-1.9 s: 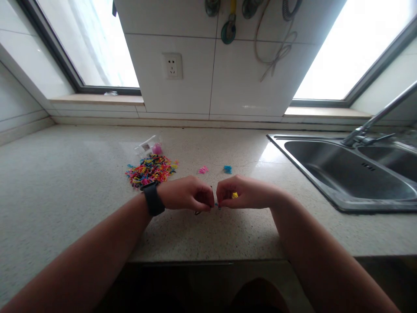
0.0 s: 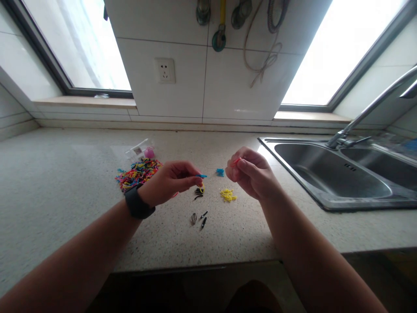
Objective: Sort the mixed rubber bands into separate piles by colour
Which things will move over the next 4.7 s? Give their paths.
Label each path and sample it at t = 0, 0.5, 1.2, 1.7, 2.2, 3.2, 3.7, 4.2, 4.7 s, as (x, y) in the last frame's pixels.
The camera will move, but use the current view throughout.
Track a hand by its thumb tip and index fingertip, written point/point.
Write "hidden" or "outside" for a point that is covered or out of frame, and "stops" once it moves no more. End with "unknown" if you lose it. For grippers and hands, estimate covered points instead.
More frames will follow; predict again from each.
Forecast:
red rubber band: (237, 162) (187, 187) (182, 193) stops
blue rubber band: (203, 177) (180, 150) (184, 151) (188, 155) (200, 162) (219, 173) hidden hidden hidden
yellow rubber band: (202, 187) (186, 161) (188, 160) (195, 165) (229, 140) (237, 144) (213, 173) (216, 174) (225, 191)
left hand: (202, 181)/(199, 180) (183, 156)/(179, 156) (185, 156)/(182, 157) (189, 160)/(187, 162) (199, 166)/(201, 170) (216, 174)/(211, 175) (176, 162)/(178, 165) (182, 171)/(183, 174) (183, 173)/(182, 177)
right hand: (237, 162)/(238, 164) (189, 188)/(191, 189) (191, 172)/(191, 175) (196, 168)/(199, 172) (231, 143)/(231, 150) (240, 147)/(240, 152) (218, 177)/(221, 181) (219, 177)/(222, 181) (228, 186)/(230, 189)

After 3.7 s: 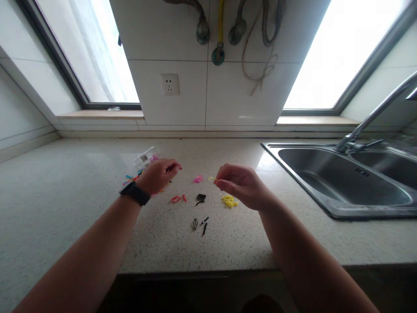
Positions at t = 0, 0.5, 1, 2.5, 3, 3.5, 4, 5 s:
black rubber band: (195, 224) (195, 224) (195, 224) (200, 216) (190, 174) (184, 164) (203, 187) (200, 196)
black rubber band: (205, 221) (205, 221) (205, 221) (202, 188) (214, 169) (215, 170) (221, 167) (215, 171)
yellow rubber band: (212, 179) (214, 180) (227, 198) hidden hidden hidden hidden hidden
left hand: (179, 169)/(181, 172) (184, 177)/(186, 180) (185, 180)/(185, 183) (196, 216)/(197, 216) (190, 178)/(187, 179) (185, 169)/(182, 174) (201, 189)/(199, 191) (199, 194)/(197, 195)
right hand: (216, 183)/(219, 187) (217, 183)/(221, 187) (229, 192)/(232, 195) (207, 191)/(210, 192) (215, 176)/(219, 179) (215, 178)/(219, 179) (221, 173)/(226, 176) (216, 178)/(220, 178)

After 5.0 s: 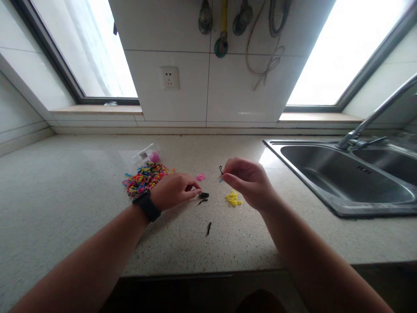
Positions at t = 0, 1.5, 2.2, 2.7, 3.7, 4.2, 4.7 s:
black rubber band: (221, 170) (208, 194) hidden hidden hidden hidden hidden
black rubber band: (208, 229) (215, 219) (200, 165) (203, 170) hidden hidden hidden
left hand: (202, 192)/(199, 193) (209, 218)/(211, 220) (199, 170)/(198, 171) (202, 178)/(200, 177) (172, 175)/(175, 168) (163, 181)/(166, 174) (162, 177)/(164, 177)
right hand: (222, 177)/(226, 177) (214, 194)/(215, 194) (215, 192)/(216, 193) (215, 191)/(216, 192) (220, 188)/(219, 190) stops

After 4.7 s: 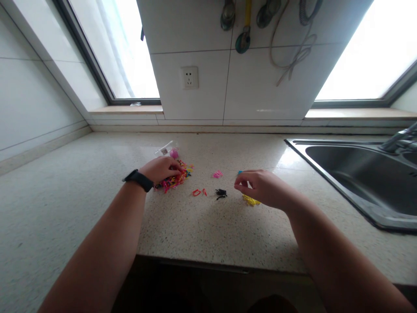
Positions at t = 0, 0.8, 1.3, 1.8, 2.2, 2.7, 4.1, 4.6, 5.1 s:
pink rubber band: hidden hidden hidden hidden hidden (221, 175) (231, 171) (239, 168) (238, 168)
left hand: (181, 173)/(182, 173) (183, 171)/(185, 170) (183, 173)/(182, 173) (182, 167)/(181, 168) (186, 166)/(185, 167) (221, 173)/(218, 174) (220, 172)/(220, 173) (220, 171)/(221, 173) (221, 170)/(225, 166)
right hand: (238, 187)/(238, 189) (238, 188)/(238, 189) (238, 188)/(238, 190) (238, 188)/(238, 190) (237, 188)/(236, 189) (219, 180)/(223, 179) (229, 172)/(231, 175) (238, 170)/(237, 173) (236, 171)/(235, 175)

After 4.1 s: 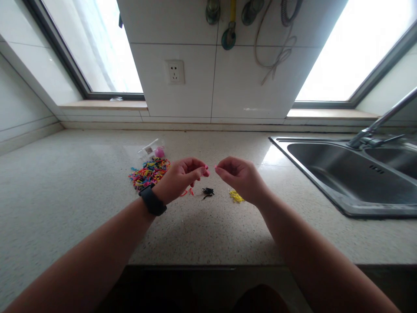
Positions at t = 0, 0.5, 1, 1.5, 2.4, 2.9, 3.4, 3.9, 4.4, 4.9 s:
left hand: (206, 170)/(206, 171) (206, 170)/(207, 171) (206, 168)/(211, 164) (205, 168)/(210, 162) (206, 170)/(209, 161) (206, 171)/(208, 161) (206, 174)/(208, 163) (205, 173)/(205, 168) (197, 168)/(199, 165) (183, 162)/(185, 162)

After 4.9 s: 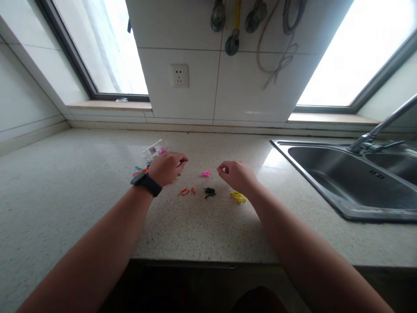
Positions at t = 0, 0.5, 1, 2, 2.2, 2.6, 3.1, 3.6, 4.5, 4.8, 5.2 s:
yellow rubber band: hidden hidden hidden (181, 162) (190, 159) (212, 168) (215, 170) (219, 168) (249, 165) (244, 170) (239, 190)
yellow rubber band: hidden hidden hidden (180, 162) (189, 159) (211, 168) (213, 170) (212, 168) (212, 170) (212, 171) (215, 175)
left hand: (185, 163)/(187, 162) (173, 157)/(174, 156) (179, 168)/(179, 169) (181, 160)/(180, 161) (189, 160)/(188, 160) (211, 170)/(208, 171) (213, 171)/(211, 172) (211, 168)/(212, 168) (211, 170)/(212, 170) (210, 170)/(212, 170) (213, 174)/(214, 174)
right hand: (219, 170)/(219, 171) (228, 166)/(227, 170) (228, 169)/(226, 172) (226, 170)/(224, 173) (223, 170)/(220, 173) (216, 170)/(214, 172) (216, 172)/(217, 175) (220, 167)/(222, 171) (248, 161)/(242, 163) (242, 166)/(234, 168) (242, 185)/(242, 188)

